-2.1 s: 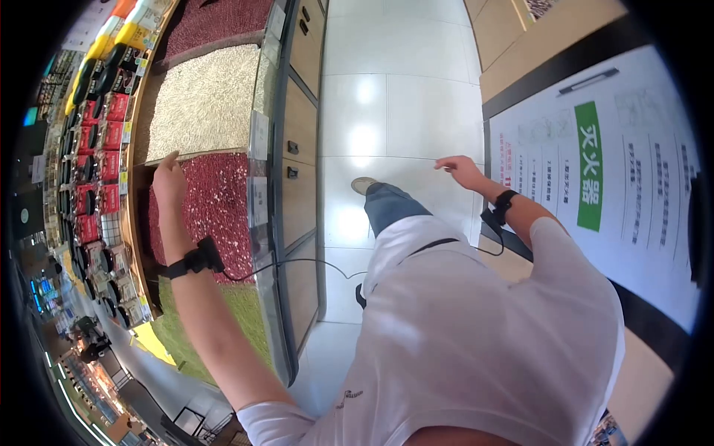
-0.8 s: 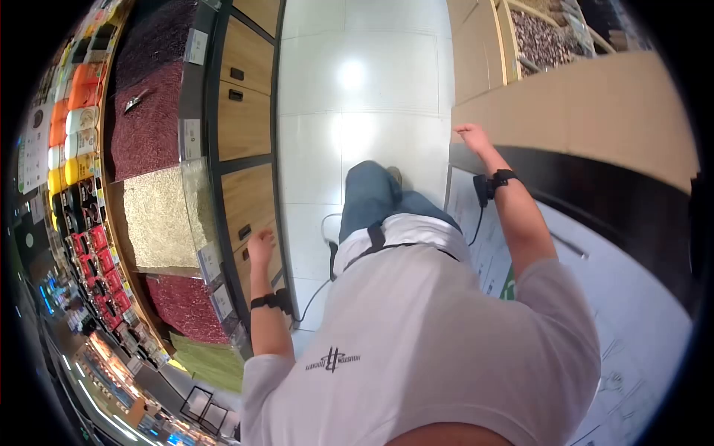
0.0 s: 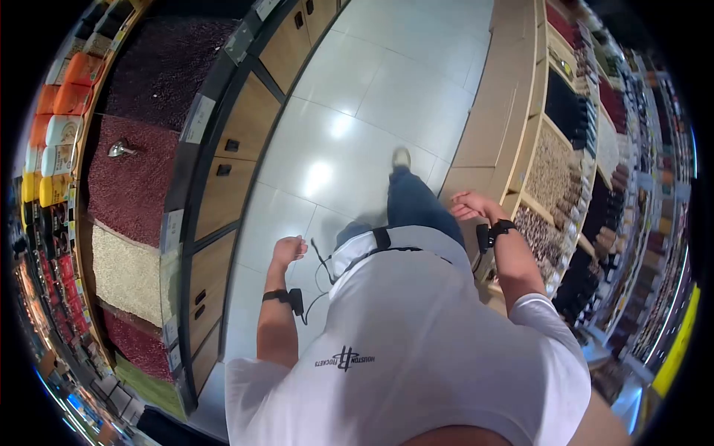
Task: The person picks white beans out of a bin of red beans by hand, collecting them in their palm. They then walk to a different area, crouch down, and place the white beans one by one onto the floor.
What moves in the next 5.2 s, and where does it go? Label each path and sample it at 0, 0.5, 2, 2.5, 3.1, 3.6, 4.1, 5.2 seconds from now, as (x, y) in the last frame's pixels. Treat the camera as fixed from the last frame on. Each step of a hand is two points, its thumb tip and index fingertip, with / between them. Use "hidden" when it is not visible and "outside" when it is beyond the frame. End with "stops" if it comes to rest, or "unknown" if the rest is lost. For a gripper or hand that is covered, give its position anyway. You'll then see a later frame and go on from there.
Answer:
small handful of beans: hidden hidden hidden (339, 101) (337, 93) (330, 111) (330, 121) (318, 148)
left hand: (300, 234)/(304, 240) (329, 175)/(332, 178) (333, 125)/(330, 125) (335, 98)/(339, 98) (334, 86)/(339, 86) (331, 107)/(332, 103) (329, 119)/(330, 112) (307, 144)/(312, 137)
right hand: (456, 197)/(451, 196) (417, 74)/(418, 75) (355, 62)/(355, 60) (341, 77)/(340, 78) (331, 65)/(332, 66) (326, 48)/(329, 46) (334, 47)/(337, 44) (314, 143)/(314, 146)

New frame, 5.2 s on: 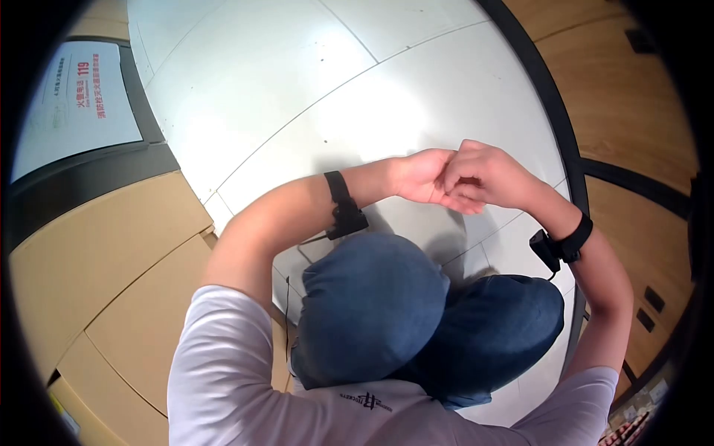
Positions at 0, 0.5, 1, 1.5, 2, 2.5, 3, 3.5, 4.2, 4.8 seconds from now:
small handful of beans: (437, 183) (334, 168) (304, 198) (324, 194) (335, 181) (317, 178) (311, 180) (316, 160) (312, 116) (283, 96)
left hand: (468, 154)/(483, 182) (351, 145)/(372, 150) (315, 183)/(335, 171) (335, 179)/(354, 165) (344, 167)/(362, 157) (312, 149)/(334, 151) (307, 160)/(326, 158) (313, 134)/(332, 136) (309, 90)/(334, 93) (277, 75)/(299, 76)
right hand: (466, 187)/(458, 185) (500, 72)/(504, 72) (502, 75)/(506, 76) (498, 81)/(500, 79) (476, 77)/(477, 75) (311, 144)/(306, 141) (324, 135)/(325, 131) (373, 55)/(376, 49) (409, 40)/(410, 39) (304, 54)/(304, 53)

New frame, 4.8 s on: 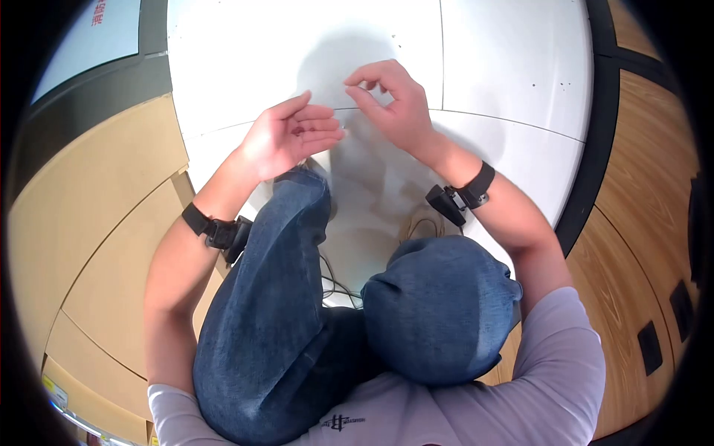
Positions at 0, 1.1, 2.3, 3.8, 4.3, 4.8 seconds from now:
small handful of beans: (296, 132) (339, 73) hidden hidden hidden hidden
left hand: (302, 94)/(327, 110) (355, 35)/(364, 52) (385, 60)/(378, 57) (215, 10)/(197, 33) (118, 122)/(129, 141) (116, 98)/(110, 125)
right hand: (345, 103)/(345, 99) (353, 129)/(354, 126) (550, 263)/(552, 262) unknown

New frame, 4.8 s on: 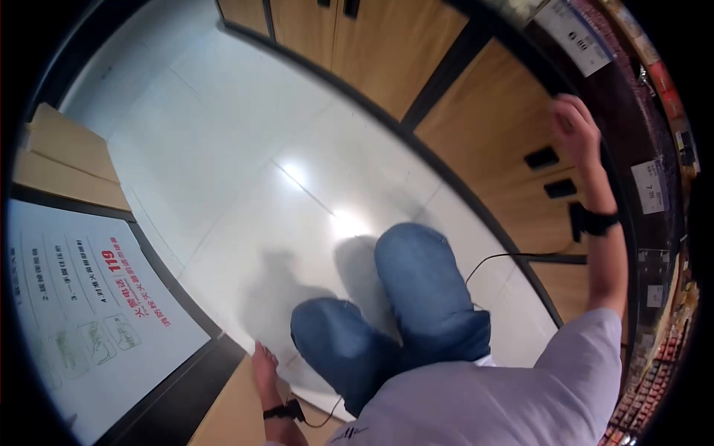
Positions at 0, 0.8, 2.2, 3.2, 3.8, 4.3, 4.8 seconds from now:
small handful of beans: hidden hidden (376, 231) (383, 237) (350, 257) stops
left hand: (256, 339)/(263, 352) (232, 286)/(243, 297) (370, 215)/(384, 221) (375, 223)/(389, 225) (340, 246)/(353, 244) (340, 252)/(352, 248) (335, 250)/(348, 247)
right hand: (559, 113)/(560, 107) outside (406, 178)/(407, 174) (396, 199)/(398, 196) (347, 189)/(347, 184) (344, 178)/(343, 173) (344, 177)/(346, 173)

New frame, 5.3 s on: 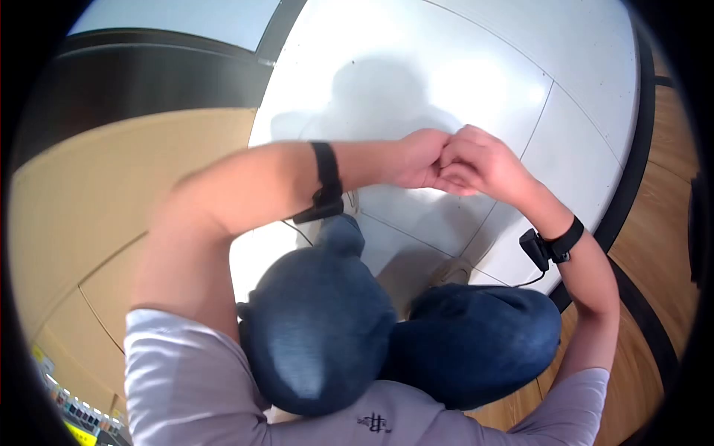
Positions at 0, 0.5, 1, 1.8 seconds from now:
small handful of beans: (435, 167) (335, 118) (313, 121) (298, 112)
left hand: (461, 140)/(474, 164) (337, 93)/(347, 107) (305, 93)/(317, 104) (288, 84)/(296, 94)
right hand: (455, 163)/(454, 157) (360, 56)/(368, 53) (370, 58)/(374, 57) (324, 23)/(326, 23)

